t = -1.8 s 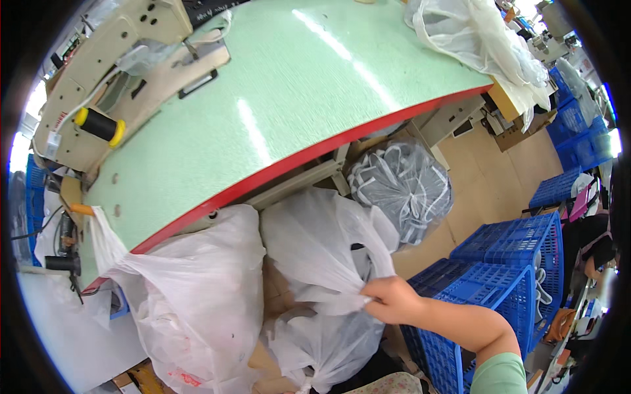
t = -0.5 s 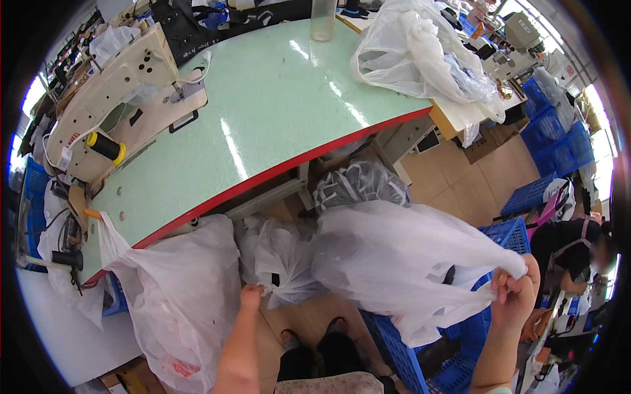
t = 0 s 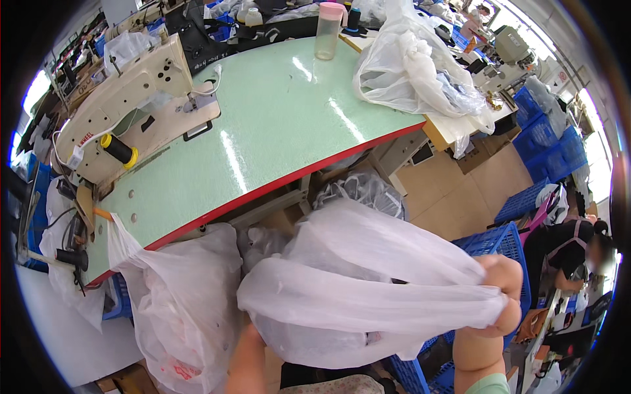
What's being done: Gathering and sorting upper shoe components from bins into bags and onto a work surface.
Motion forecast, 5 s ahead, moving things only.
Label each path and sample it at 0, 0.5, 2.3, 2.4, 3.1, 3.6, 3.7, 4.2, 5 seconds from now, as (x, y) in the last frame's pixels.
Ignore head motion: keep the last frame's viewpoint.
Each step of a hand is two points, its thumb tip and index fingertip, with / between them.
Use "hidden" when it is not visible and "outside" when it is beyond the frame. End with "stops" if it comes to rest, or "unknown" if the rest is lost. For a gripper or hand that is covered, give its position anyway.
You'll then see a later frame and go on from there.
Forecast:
large white plastic bag: (355, 291) (306, 254) (376, 291) (381, 294) hidden hidden hidden hidden hidden
black fabric pieces: hidden hidden (337, 312) (341, 312) outside outside outside outside outside
left hand: (270, 312)/(268, 308) (279, 305)/(290, 306) (335, 332)/(321, 326) (340, 331)/(326, 325) (404, 385)/(409, 374) outside/(412, 393) outside outside outside
right hand: (498, 301)/(486, 293) (332, 260)/(323, 252) (403, 305)/(410, 291) (400, 318)/(405, 306) outside outside outside outside outside

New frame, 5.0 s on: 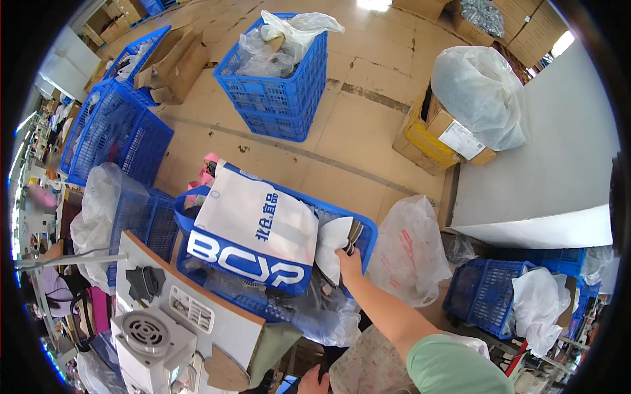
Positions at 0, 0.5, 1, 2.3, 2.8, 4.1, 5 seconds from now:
stack of brown white-backed panels: (336, 246) (338, 332) outside outside outside outside outside
left hand: (327, 375)/(319, 366) (309, 352)/(304, 335) outside/(302, 375) outside/(279, 385) outside/(302, 390) outside/(295, 385) outside
right hand: (338, 249)/(346, 248) (361, 303)/(353, 297) (335, 339)/(319, 343) (339, 350)/(316, 357) (337, 348)/(316, 348) (317, 360)/(303, 352) (298, 374)/(288, 372)

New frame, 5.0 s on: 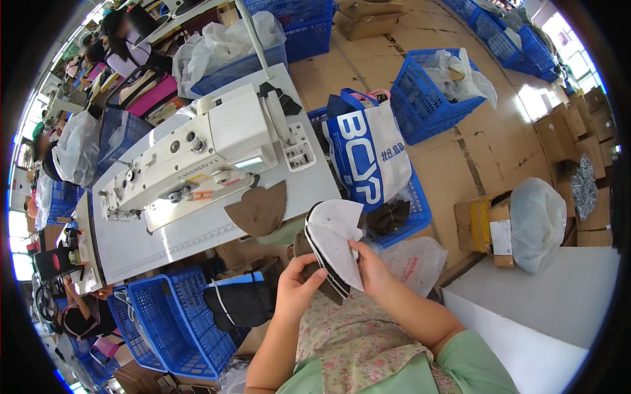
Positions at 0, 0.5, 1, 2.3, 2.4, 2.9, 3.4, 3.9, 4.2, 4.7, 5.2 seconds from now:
stack of brown white-backed panels: (328, 251) (324, 251) (322, 248) (333, 249) (333, 248) (327, 270) (329, 262) (332, 276) (338, 287) (334, 280) (350, 282)
white and brown fabric panel: hidden hidden hidden hidden hidden (335, 244) (337, 243) (358, 234) (379, 225) (399, 227) (374, 235)
left hand: (322, 273)/(319, 258) (312, 271)/(309, 258) (308, 265)/(306, 258) (318, 263)/(317, 251) (320, 265)/(320, 252) (321, 268)/(323, 254) (315, 269)/(320, 259) (313, 279)/(318, 274) (309, 281)/(316, 275) (299, 283)/(314, 261) (317, 286)/(334, 259)
right hand: (352, 243)/(336, 241) (345, 244)/(331, 241) (337, 252)/(348, 220) (350, 248)/(358, 248) (354, 243)/(362, 244) (344, 246)/(349, 248) (351, 244)/(359, 245) (370, 230)/(372, 234) (388, 224)/(389, 227) (409, 222)/(407, 226) (380, 237)/(385, 238)

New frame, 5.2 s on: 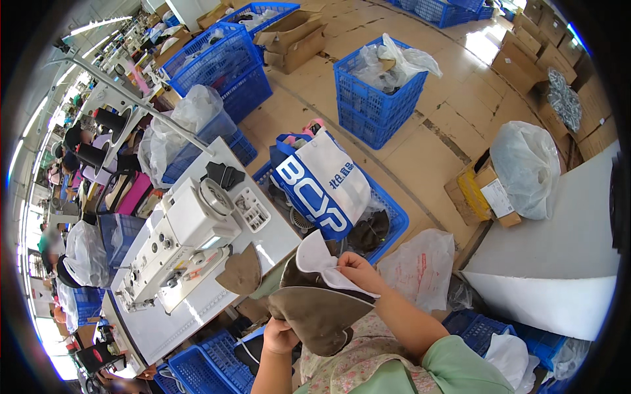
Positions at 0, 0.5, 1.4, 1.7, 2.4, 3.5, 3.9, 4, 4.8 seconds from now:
stack of brown white-backed panels: (317, 315) (284, 314) (283, 348) (274, 341) (289, 352) (283, 353) (312, 324) (326, 328) (312, 329)
white and brown fabric panel: (328, 268) (340, 249) (306, 294) (290, 278) (310, 285) (313, 293) (318, 282) (309, 275) (341, 265)
left hand: (288, 326)/(298, 300) (262, 316)/(262, 304) (294, 294)/(299, 302) (273, 291)/(282, 295) (294, 299)/(298, 297) (295, 307)/(299, 299) (304, 290)/(301, 287) (321, 289)/(318, 286) (303, 284)/(312, 284)
right hand: (335, 268)/(341, 267) (355, 250)/(365, 249) (329, 320)/(335, 315) (343, 314)/(349, 308) (325, 273)/(321, 254) (328, 290)/(314, 256) (326, 289)/(322, 251) (325, 290)/(318, 254) (351, 263)/(348, 252)

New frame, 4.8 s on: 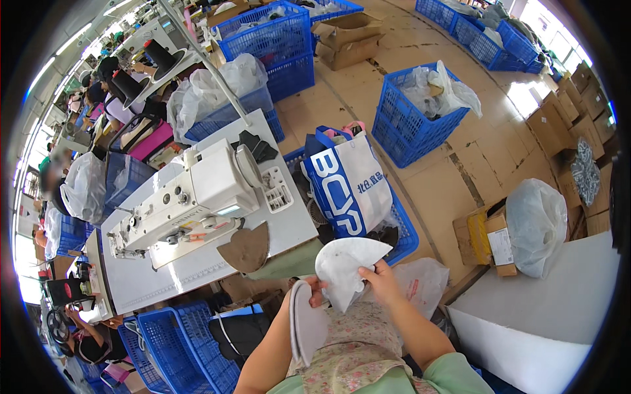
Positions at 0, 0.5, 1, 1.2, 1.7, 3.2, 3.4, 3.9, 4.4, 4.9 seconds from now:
stack of brown white-backed panels: (307, 323) (305, 283) (275, 277) (263, 291) (200, 275) (173, 254) stops
white and brown fabric panel: (347, 268) (376, 253) stops
brown curved fabric panels: (246, 248) (246, 248) (246, 248) (246, 248) (248, 251) (222, 283) (219, 284) (208, 287) stops
left hand: (308, 277)/(317, 279) (276, 272)/(289, 271) (262, 279)/(266, 270) (263, 301)/(266, 292) (202, 290)/(203, 285) (212, 300)/(220, 280) (209, 299)/(218, 279) (189, 306)/(202, 277) (198, 303)/(209, 278) (196, 299)/(209, 279)
right hand: (360, 268)/(360, 257) (371, 267)/(371, 264) (304, 279)/(308, 268) (287, 290)/(285, 276) (275, 268)/(258, 252) (247, 313)/(227, 296) (245, 314)/(225, 297) (239, 313)/(218, 298) (236, 313)/(215, 297) (217, 283)/(218, 273)

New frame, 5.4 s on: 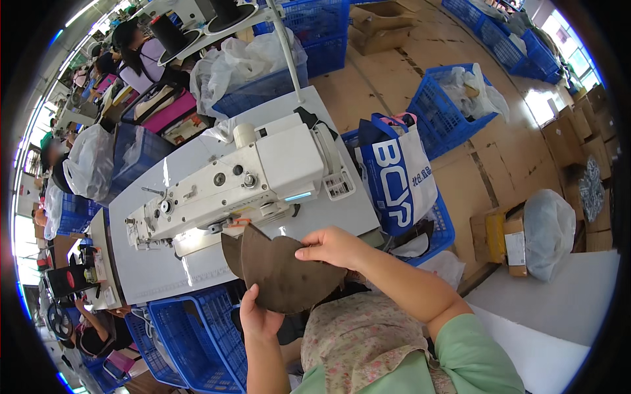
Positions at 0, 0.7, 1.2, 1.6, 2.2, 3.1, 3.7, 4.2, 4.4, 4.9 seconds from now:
brown curved fabric panels: (286, 273) (287, 263) (280, 268) (274, 264) (267, 264) (270, 263) (266, 264) (254, 265) (249, 270) (252, 278)
left hand: (252, 286)/(265, 266) (259, 279)/(266, 258) (260, 284)/(262, 259) (248, 277)/(254, 255) (244, 277)/(245, 254) (256, 282)/(249, 254) (252, 283)/(244, 256) (243, 287)/(232, 257) (239, 291)/(226, 258) (245, 303)/(235, 266)
right hand: (297, 255)/(298, 255) (306, 252)/(305, 251) (305, 257)/(298, 249) (290, 241)/(290, 243) (282, 247)/(278, 237) (287, 241)/(281, 238) (281, 244)/(273, 240) (272, 252)/(262, 244) (270, 260)/(260, 250) (276, 269)/(265, 255)

